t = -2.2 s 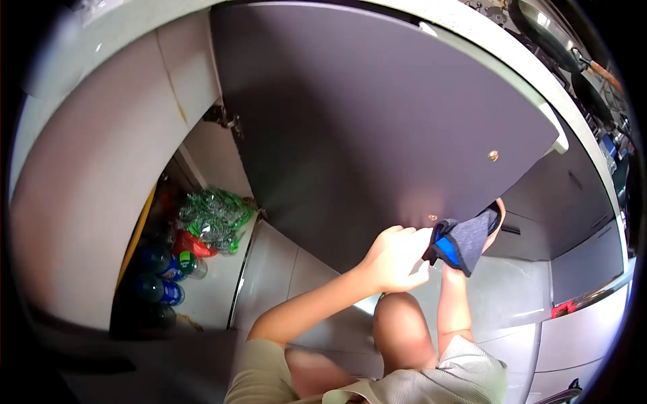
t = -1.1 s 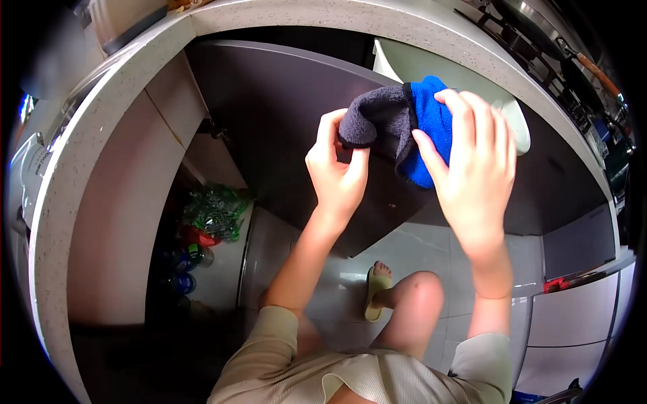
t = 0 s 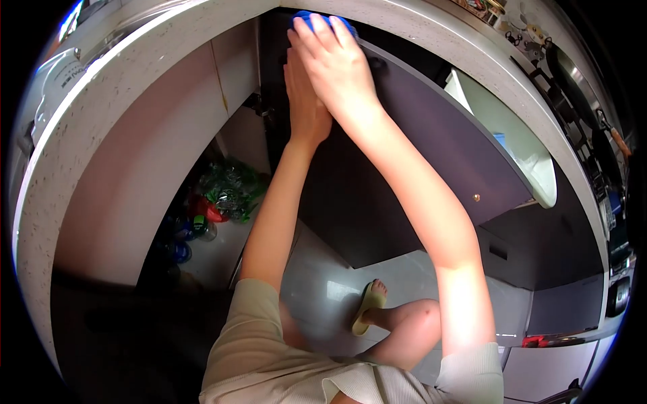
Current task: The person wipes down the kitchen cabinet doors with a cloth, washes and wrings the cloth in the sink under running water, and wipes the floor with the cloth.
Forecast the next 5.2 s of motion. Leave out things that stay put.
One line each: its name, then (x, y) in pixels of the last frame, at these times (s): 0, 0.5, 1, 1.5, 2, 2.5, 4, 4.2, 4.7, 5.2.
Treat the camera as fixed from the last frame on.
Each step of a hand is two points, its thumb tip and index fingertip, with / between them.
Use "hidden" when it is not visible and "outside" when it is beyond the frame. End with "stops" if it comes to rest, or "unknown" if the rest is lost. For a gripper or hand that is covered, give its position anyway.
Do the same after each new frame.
blue and grey cloth: (321, 25) (288, 124) (333, 74) (380, 63) (390, 155) (389, 196) (374, 142) (357, 127) (325, 98) (286, 133)
left hand: (337, 78)/(304, 44) (327, 158)/(307, 141) (374, 125)/(348, 92) (394, 126)/(366, 87) (407, 191)/(390, 162) (412, 226)/(396, 196) (398, 186)/(375, 156) (381, 170)/(357, 146) (354, 141)/(324, 117) (316, 157)/(295, 143)
right hand: (311, 59)/(300, 31) (297, 152)/(287, 136) (325, 116)/(322, 91) (369, 91)/(363, 65) (389, 180)/(385, 159) (395, 217)/(390, 199) (381, 184)/(367, 160) (356, 171)/(344, 146) (323, 141)/(309, 121) (293, 162)/(282, 146)

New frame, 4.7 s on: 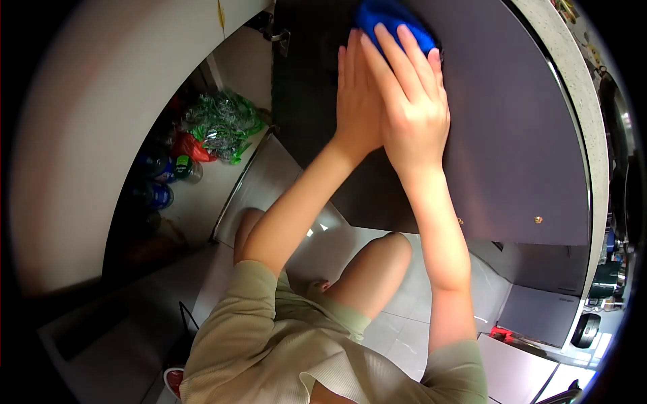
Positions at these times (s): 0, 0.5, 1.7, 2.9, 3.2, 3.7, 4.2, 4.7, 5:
blue and grey cloth: (386, 25) (307, 62) (339, 133) (435, 175) (372, 158) (319, 124) (289, 117) (275, 123) (292, 152)
left hand: (406, 93)/(375, 50) (340, 98)/(315, 77) (373, 157)/(355, 138) (424, 208)/(430, 179) (375, 186)/(370, 159) (330, 159)/(321, 135) (309, 139)/(299, 121) unknown
right hand: (373, 83)/(359, 50) (312, 102)/(300, 79) (350, 172)/(341, 153) (413, 209)/(409, 189) (360, 195)/(351, 177) (323, 158)/(311, 140) (294, 144)/(283, 131) (280, 140)/(272, 129) (298, 170)/(291, 158)

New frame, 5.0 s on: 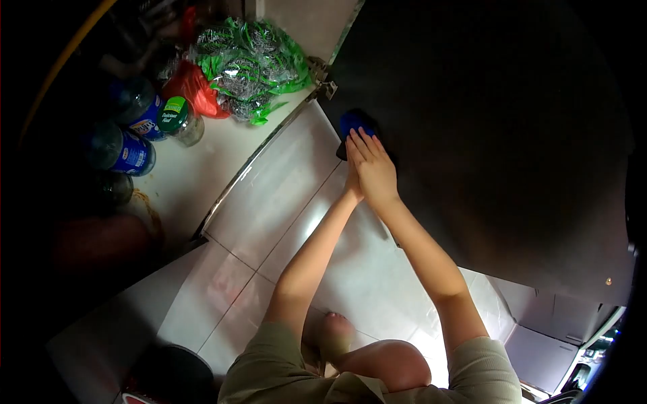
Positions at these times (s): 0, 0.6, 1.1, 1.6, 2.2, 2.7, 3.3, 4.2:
blue and grey cloth: (355, 125) (354, 151) (393, 109) (436, 140) (566, 192) (517, 204) (519, 203) (439, 231)
right hand: (357, 155)/(351, 135) (351, 177)/(348, 160) (382, 156)/(383, 128) (418, 183)/(426, 150) (547, 234)/(565, 205) (501, 236)/(521, 209) (500, 238)/(525, 212) (447, 270)/(447, 245)

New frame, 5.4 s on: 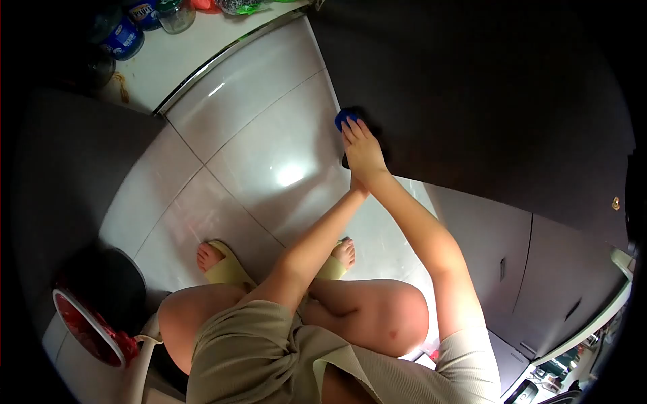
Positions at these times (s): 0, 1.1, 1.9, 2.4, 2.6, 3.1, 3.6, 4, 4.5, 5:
blue and grey cloth: (350, 122) (540, 177) (569, 206) (561, 216) (551, 240) (151, 257) hidden hidden hidden hidden
left hand: (387, 159)/(370, 139) (512, 219)/(527, 203) (541, 234)/(565, 234) (530, 241)/(569, 265) (506, 265)/(551, 301) (220, 250)/(154, 275) unknown
right hand: (348, 149)/(346, 129) (520, 215)/(532, 192) (555, 230)/(584, 241) (528, 237)/(557, 243) (506, 257)/(535, 284) (198, 310)/outside unknown

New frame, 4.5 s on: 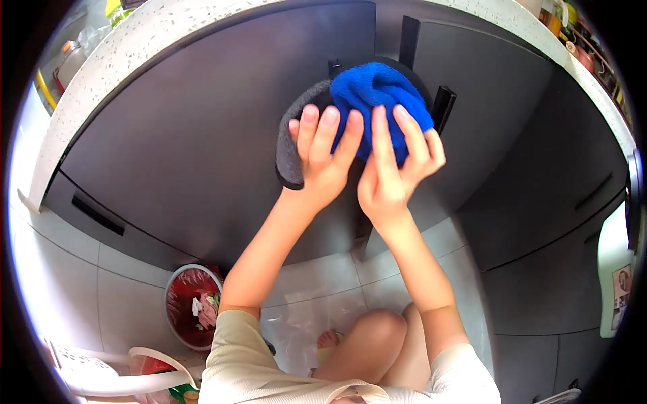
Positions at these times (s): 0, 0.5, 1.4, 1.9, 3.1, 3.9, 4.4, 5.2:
blue and grey cloth: (359, 106) (328, 62) (334, 104) (338, 127) (345, 129) (349, 117) (352, 130) (341, 144)
dark grey cabinet door: (455, 136) (447, 129) (432, 140) (432, 140) (432, 140) (457, 163) (453, 166) (422, 166)
left hand: (340, 138)/(354, 114) (331, 100)/(323, 42) (339, 147)/(329, 109) (341, 169)/(335, 133) (350, 151)/(321, 129) (355, 128)/(326, 140) (362, 138)/(330, 150) (347, 163)/(325, 144)
right hand: (375, 141)/(367, 113) (322, 90)/(342, 37) (340, 138)/(346, 97) (345, 158)/(351, 121) (366, 155)/(370, 138) (412, 148)/(425, 160) (405, 137)/(418, 145) (346, 158)/(348, 129)

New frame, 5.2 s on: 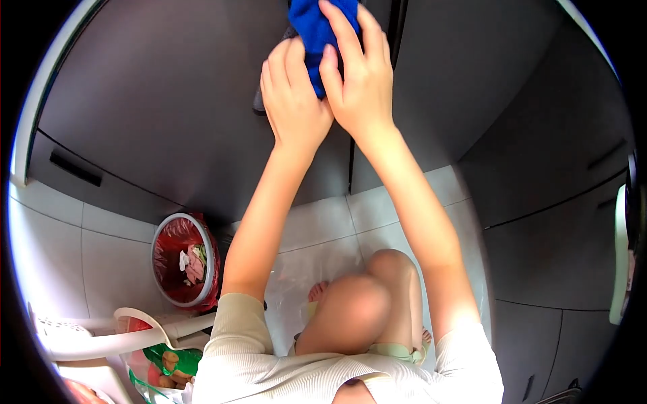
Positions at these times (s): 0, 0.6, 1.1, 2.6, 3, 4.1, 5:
blue and grey cloth: (318, 35) (327, 71) (339, 103) (322, 136) (303, 111) (326, 149) (325, 167)
dark grey cabinet door: (430, 66) (430, 66) (430, 66) (426, 70) (415, 78) stops
left hand: (330, 63)/(300, 38) (334, 106)/(322, 89) (335, 130)/(332, 114) (315, 120)/(315, 109) (286, 108)/(287, 94) (335, 158)/(341, 153) (321, 178)/(323, 173)
right hand: (326, 50)/(324, 11) (315, 82)/(343, 50) (350, 104)/(344, 82) (384, 37)/(402, 54) (309, 146)/(307, 117) (330, 167)/(328, 159) (336, 179)/(329, 177)

